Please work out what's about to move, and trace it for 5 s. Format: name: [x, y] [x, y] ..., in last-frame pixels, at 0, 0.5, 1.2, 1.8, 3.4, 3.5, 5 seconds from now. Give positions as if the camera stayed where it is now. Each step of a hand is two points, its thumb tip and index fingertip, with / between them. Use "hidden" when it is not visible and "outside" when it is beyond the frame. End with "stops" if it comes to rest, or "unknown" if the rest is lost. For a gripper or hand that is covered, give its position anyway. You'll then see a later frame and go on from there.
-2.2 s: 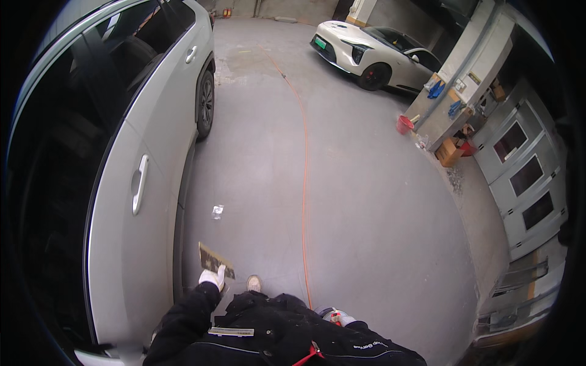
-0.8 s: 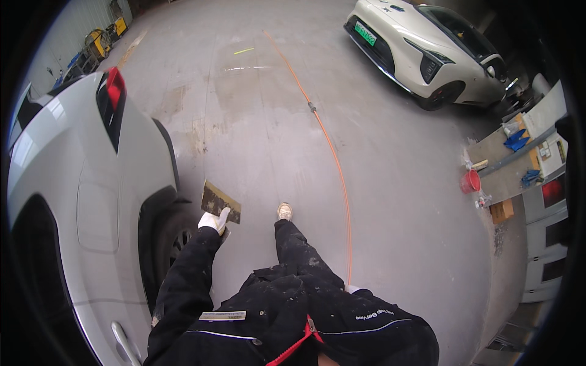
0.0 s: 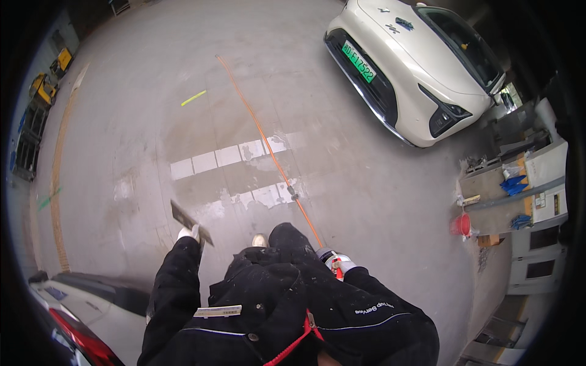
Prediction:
wide putty-stained metal scraper: [191, 222] [182, 143] [220, 34] [226, 8] [318, 16] [319, 17] [323, 22]
metal putty can with white lid: [329, 259] [314, 191] [299, 102] [294, 63] [302, 47] stops
red hardener tube: [338, 269] [317, 193] [302, 100] [291, 57] [306, 44] stops
left hand: [197, 226]/[192, 227] [186, 141]/[182, 145] [224, 34]/[220, 37] [230, 8]/[223, 10] [317, 15]/[314, 15] [317, 16]/[315, 16] [322, 20]/[321, 24]
right hand: [332, 265]/[332, 264] [312, 170]/[310, 171] [298, 75]/[298, 80] [295, 38]/[295, 41] [312, 31]/[311, 34] [312, 31]/[312, 34] [312, 17]/[311, 22]

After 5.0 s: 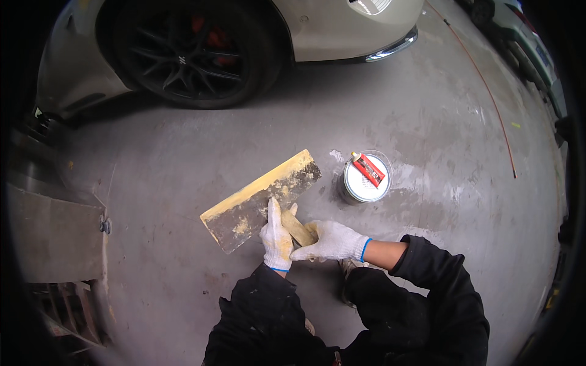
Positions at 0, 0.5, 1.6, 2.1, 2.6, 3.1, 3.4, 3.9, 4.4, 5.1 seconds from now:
wide putty-stained metal scraper: [261, 199] [261, 196] [270, 233] [271, 224] [284, 242] [279, 240] [279, 247] [278, 242] [273, 234] [269, 229]
small putty-stained scraper: [298, 230] [344, 187] [301, 190] [277, 198] [258, 211] [271, 200] [272, 208] [270, 198] [275, 189] [278, 194]
left hand: [268, 200]/[280, 197] [277, 213]/[270, 194] [258, 232]/[263, 231] [273, 228]/[277, 220] [281, 239]/[285, 233] [272, 226]/[275, 225] [274, 229]/[275, 231] [276, 232]/[277, 231] [268, 221]/[263, 204] [273, 228]/[274, 211]
right hand: [296, 258]/[308, 240] [342, 212]/[338, 197] [307, 192]/[302, 192] [277, 204]/[277, 208] [264, 216]/[264, 217] [270, 212]/[269, 213] [272, 223]/[270, 224] [269, 213]/[267, 212] [270, 204]/[267, 199] [273, 208]/[270, 207]

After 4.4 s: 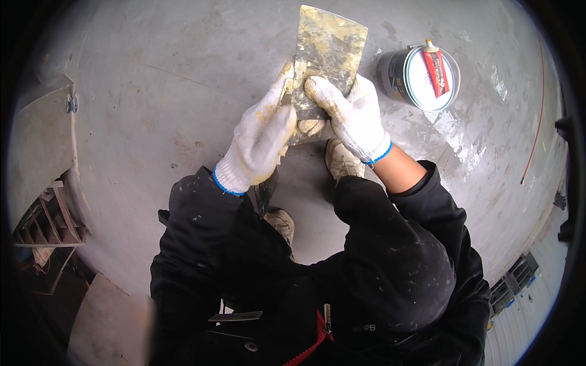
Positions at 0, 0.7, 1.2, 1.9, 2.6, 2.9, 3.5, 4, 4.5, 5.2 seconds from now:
wide putty-stained metal scraper: [300, 137] [293, 124] [294, 119] [294, 111] [291, 104] [290, 107] [295, 131] [293, 134] [294, 135] [301, 135]
small putty-stained scraper: [328, 59] [332, 69] [286, 109] [357, 62] [309, 68] [281, 75] [322, 79] [335, 98] [337, 94] [282, 112]
left hand: [300, 114]/[294, 76] [302, 124]/[309, 93] [304, 140]/[307, 123] [271, 104]/[274, 93] [278, 125]/[279, 102] [286, 136]/[288, 113] [275, 159]/[276, 127] [270, 152]/[272, 127] [275, 155]/[275, 130] [280, 155]/[282, 129]
right hand: [311, 83]/[304, 71] [315, 92]/[307, 86] [290, 122]/[284, 113] [341, 72]/[336, 70] [310, 82]/[304, 82] [282, 91]/[276, 88] [322, 91]/[318, 90] [336, 104]/[333, 103] [330, 106]/[327, 105] [299, 124]/[292, 116]

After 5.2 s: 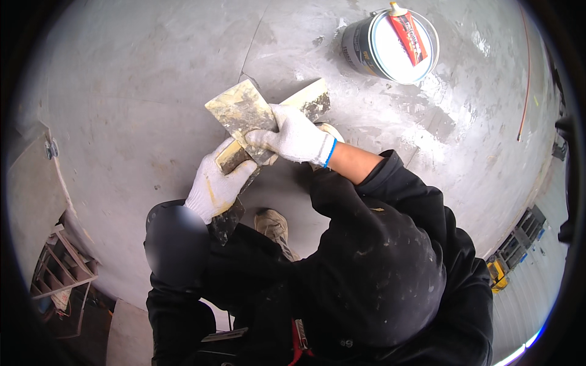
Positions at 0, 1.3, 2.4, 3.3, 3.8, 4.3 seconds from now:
wide putty-stained metal scraper: [267, 135] [277, 139] [288, 143] [284, 146] [248, 107] [276, 76]
small putty-stained scraper: [244, 114] [295, 85] [300, 94] [335, 87] [257, 154] [373, 31]
left hand: [249, 163]/[247, 134] [265, 167]/[261, 138] [277, 174]/[272, 142] [258, 183]/[257, 148] [198, 126]/[224, 117] [244, 142]/[260, 127]
right hand: [264, 123]/[256, 117] [311, 98]/[313, 91] [324, 102]/[325, 99] [327, 89]/[323, 87] [275, 119]/[248, 93] [363, 40]/[364, 21]

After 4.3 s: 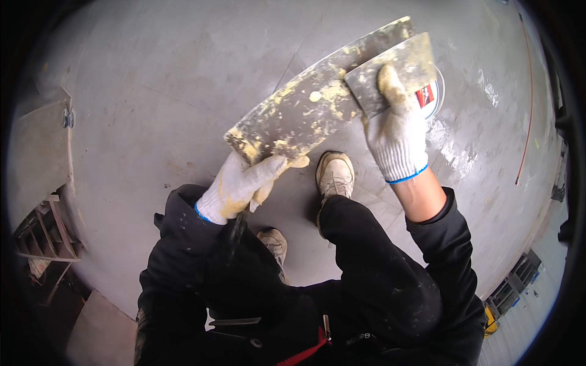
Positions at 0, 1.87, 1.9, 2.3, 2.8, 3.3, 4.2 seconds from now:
wide putty-stained metal scraper: [311, 99] [285, 153] [284, 154] [291, 160] [304, 160] [310, 169] [309, 163]
small putty-stained scraper: [392, 73] [286, 113] [288, 113] [276, 119] [292, 111] [301, 125] [351, 123]
left hand: [278, 146]/[288, 140] [297, 170]/[300, 157] [298, 172]/[301, 159] [298, 181]/[298, 172] [298, 183]/[299, 159] [298, 183]/[295, 164] [283, 182]/[283, 163]
right hand: [383, 79]/[386, 64] [291, 127]/[288, 120] [292, 126]/[289, 121] [277, 135]/[274, 129] [285, 135]/[282, 128] [297, 139]/[293, 138] [344, 134]/[344, 132]

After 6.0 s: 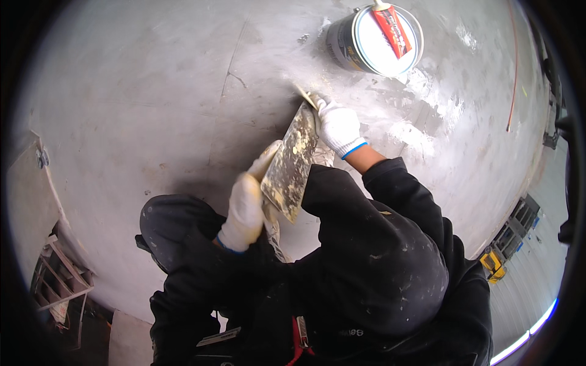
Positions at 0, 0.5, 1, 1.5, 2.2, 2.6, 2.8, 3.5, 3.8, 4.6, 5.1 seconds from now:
wide putty-stained metal scraper: [293, 160] [311, 189] [306, 189] [313, 187] [315, 179] stops
small putty-stained scraper: [306, 96] [296, 142] [294, 116] [292, 118] [305, 112] [299, 113] [302, 106] [301, 113] [302, 108] [303, 110] [308, 104]
left hand: [262, 168]/[275, 143] [316, 157]/[320, 152] [304, 130]/[314, 131] [311, 129]/[310, 122] [310, 130]/[314, 117] [311, 130]/[313, 118] [312, 131]/[313, 111] [311, 133]/[316, 124] [314, 132]/[317, 114] [316, 136]/[320, 121] [316, 134]/[318, 110]
right hand: [321, 111]/[317, 98] [317, 141]/[311, 127] [313, 121]/[310, 115] [304, 117]/[308, 116] [318, 112]/[319, 110] [309, 113]/[310, 110] [310, 110]/[315, 108] [308, 112]/[315, 112] [311, 113]/[316, 111] [315, 112]/[319, 112] [317, 109]/[321, 107]

